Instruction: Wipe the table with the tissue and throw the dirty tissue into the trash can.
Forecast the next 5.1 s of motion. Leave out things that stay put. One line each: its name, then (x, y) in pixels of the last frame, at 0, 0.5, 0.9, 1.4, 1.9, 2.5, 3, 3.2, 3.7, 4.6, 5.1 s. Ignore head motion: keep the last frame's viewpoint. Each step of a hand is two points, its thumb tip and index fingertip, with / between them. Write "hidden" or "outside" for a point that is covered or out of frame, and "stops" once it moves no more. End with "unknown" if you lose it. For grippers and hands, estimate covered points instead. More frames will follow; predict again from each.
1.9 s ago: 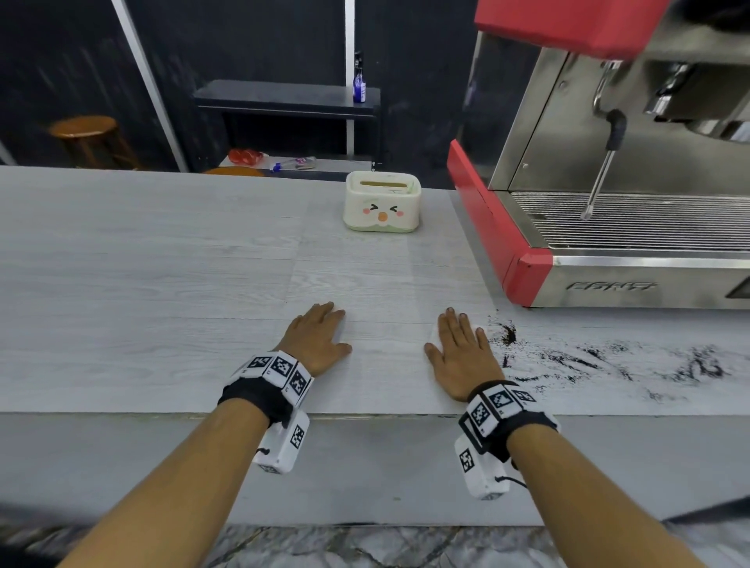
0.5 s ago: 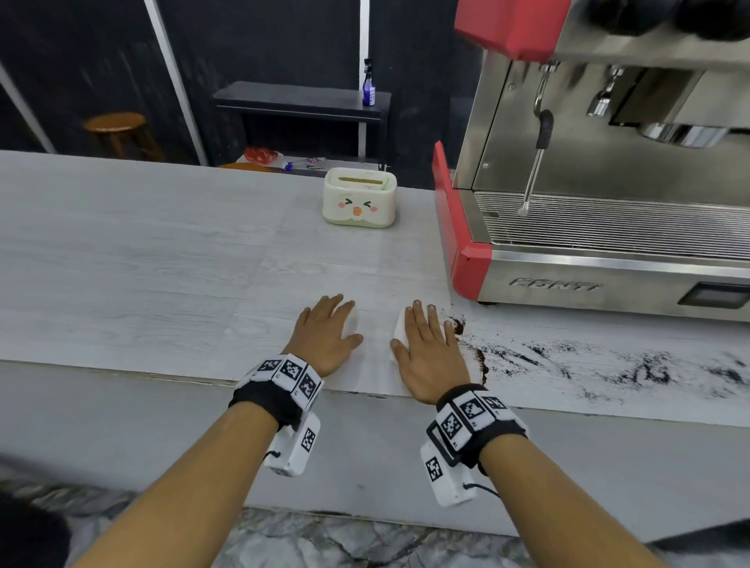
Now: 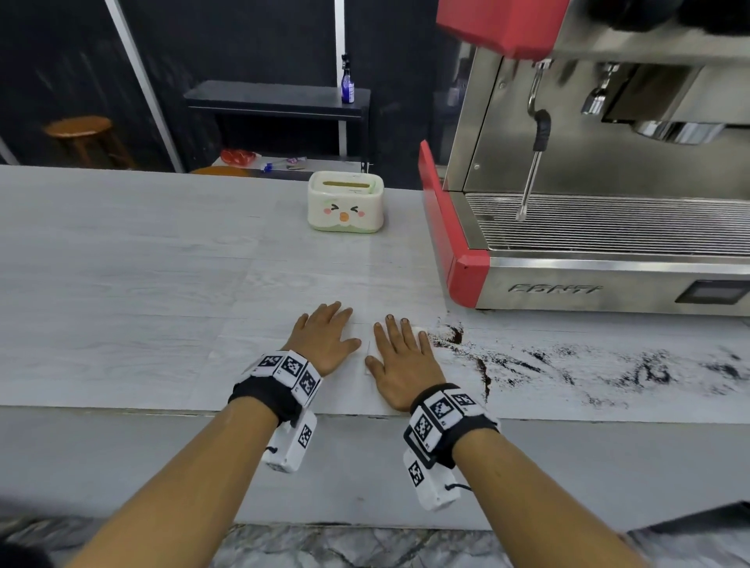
white paper tissue: (398, 347) (453, 336) (442, 329) (429, 321) (474, 328) (533, 339) (437, 369) (443, 369) (527, 370) (525, 373) (589, 371)
dark coffee grounds: (598, 365) (615, 367) (643, 370) (621, 365) (637, 365) (658, 374) (638, 372) (638, 372) (686, 374) (706, 380) outside
left hand: (357, 337)/(348, 304) (363, 338)/(354, 307) (368, 331)/(360, 298) (373, 328)/(366, 295) (377, 330)/(369, 297) (402, 347)/(386, 313) (399, 358)/(393, 328) (405, 362)/(393, 330) (401, 362)/(393, 331) (453, 357)/(442, 325) (478, 354)/(465, 325)
right hand: (371, 355)/(379, 322) (421, 343)/(437, 315) (455, 343)/(477, 321) (405, 326)/(421, 301) (441, 331)/(459, 306) (510, 342)/(525, 315) (414, 387)/(410, 346) (423, 384)/(422, 344) (502, 379)/(504, 344) (506, 385)/(499, 345) (571, 383)/(556, 343)

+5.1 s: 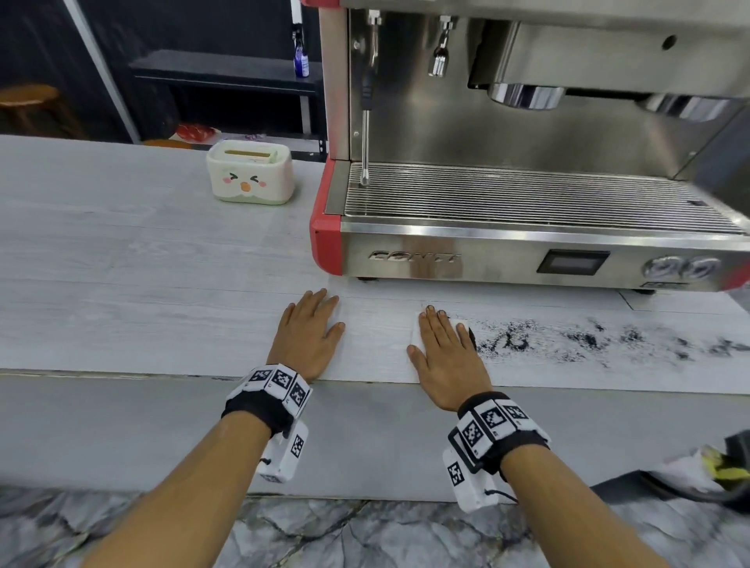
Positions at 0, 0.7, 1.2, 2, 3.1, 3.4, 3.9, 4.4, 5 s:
white paper tissue: (442, 337) (389, 318) (430, 313) (445, 320) (529, 338) (473, 319) (457, 314) (519, 317) (480, 331)
dark coffee grounds: (580, 341) (551, 338) (556, 337) (585, 340) (642, 345) (619, 340) (619, 340) (650, 339) (642, 343)
left hand: (338, 321)/(334, 292) (344, 323)/(339, 296) (341, 321)/(339, 295) (341, 323)/(338, 297) (344, 324)/(342, 298) (407, 316)/(402, 291) (412, 320)/(407, 296) stops
right hand: (414, 347)/(423, 312) (363, 325)/(377, 295) (404, 313)/(420, 288) (416, 324)/(432, 292) (498, 342)/(510, 312) (450, 325)/(461, 293) (435, 319)/(439, 290) (492, 318)/(500, 292) (457, 338)/(464, 306)

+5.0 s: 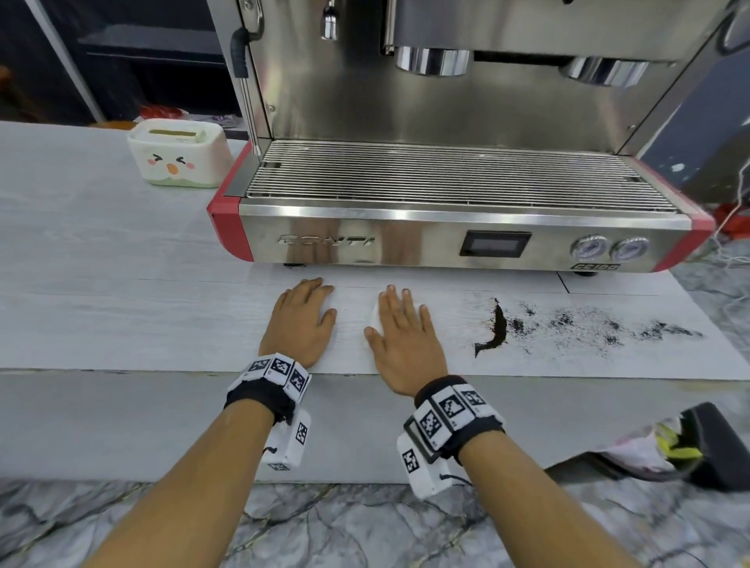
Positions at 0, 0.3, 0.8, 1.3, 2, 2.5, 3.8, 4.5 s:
white paper tissue: (398, 319) (410, 329) (481, 328) (517, 324) (487, 326) (537, 324) (509, 301) (519, 334)
dark coffee grounds: (557, 328) (557, 328) (577, 328) (611, 331) (605, 328) (617, 330) (589, 333) (585, 330)
left hand: (330, 308)/(330, 284) (329, 308)/(330, 283) (329, 309)/(329, 285) (329, 310)/(330, 286) (442, 321)/(430, 294) (445, 320)/(432, 294) (425, 315)/(422, 291) (425, 316)/(424, 293)
right hand: (371, 326)/(384, 292) (378, 336)/(389, 303) (445, 333)/(457, 302) (486, 331)/(496, 298) (468, 340)/(453, 304) (515, 333)/(508, 299) (487, 302)/(483, 277) (497, 345)/(491, 305)

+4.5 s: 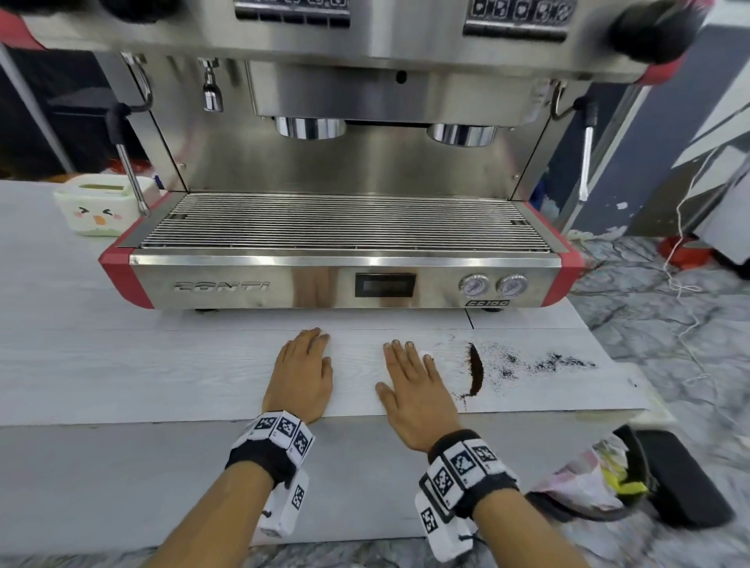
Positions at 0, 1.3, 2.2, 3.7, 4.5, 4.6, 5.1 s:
white paper tissue: (410, 371) (453, 352) (478, 338) (498, 373) (481, 359) (482, 357) (524, 344)
dark coffee grounds: (507, 367) (507, 367) (535, 365) (541, 365) (560, 361) (560, 361) (580, 359)
left hand: (324, 356)/(326, 334) (381, 355)/(375, 329) (378, 349)/(375, 328) (376, 352)/(373, 328) (412, 352)/(404, 325) (426, 357)/(419, 330) (449, 354)/(442, 328)
right hand: (384, 383)/(388, 344) (435, 366)/(427, 327) (453, 340)/(460, 313) (478, 384)/(473, 346) (454, 367)/(457, 334) (456, 365)/(458, 332) (501, 349)/(502, 320)

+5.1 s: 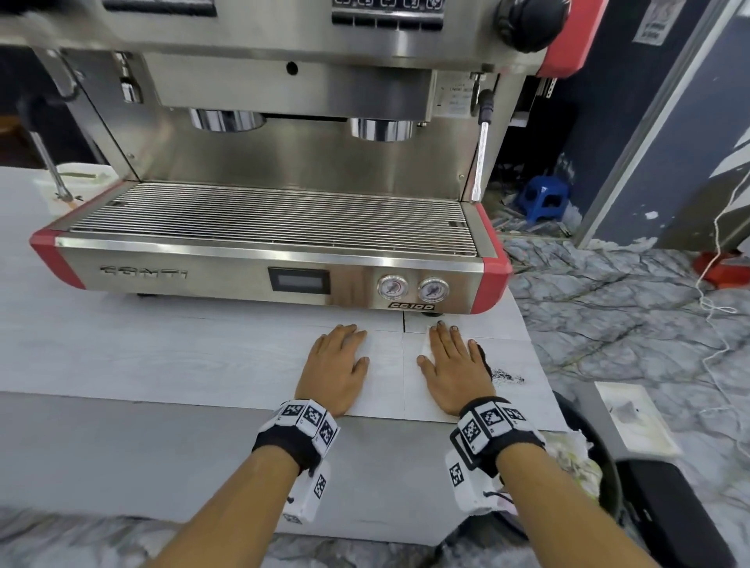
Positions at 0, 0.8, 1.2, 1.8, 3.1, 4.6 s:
white paper tissue: (451, 351) (438, 384) (446, 386) (478, 375) (538, 360) (476, 343)
dark coffee grounds: (497, 371) (492, 372) (492, 372) (504, 367) (498, 338) (519, 339)
left hand: (363, 355)/(364, 328) (367, 362)/(366, 340) (367, 361)/(366, 337) (367, 359)/(367, 335) (425, 362)/(422, 338) (403, 352)/(401, 329)
right hand: (424, 354)/(434, 325) (401, 394)/(412, 356) (415, 397)/(423, 357) (452, 388)/(452, 348) (508, 361)/(517, 332) (447, 343)/(454, 317)

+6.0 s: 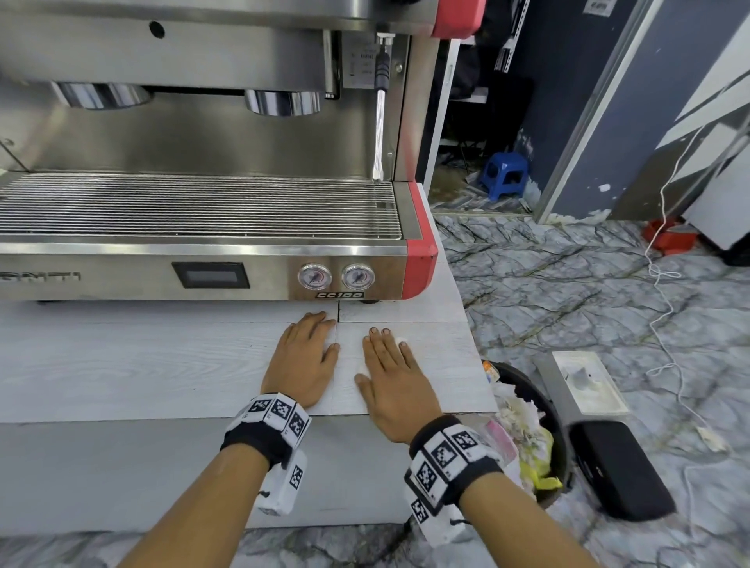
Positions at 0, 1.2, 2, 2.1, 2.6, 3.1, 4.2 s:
white paper tissue: (389, 361) (430, 335) (466, 335) (477, 337) (465, 341) (473, 323) (555, 354)
left hand: (334, 344)/(334, 319) (333, 342)/(333, 317) (334, 342)/(333, 316) (334, 341)/(333, 316) (388, 336)/(389, 306) (478, 305)/(471, 282) (543, 339)/(543, 331)
right hand: (361, 373)/(368, 337) (404, 340)/(410, 307) (439, 337)/(450, 311) (450, 336)/(463, 312) (442, 346)/(450, 308) (467, 346)/(472, 292) (558, 346)/(558, 345)

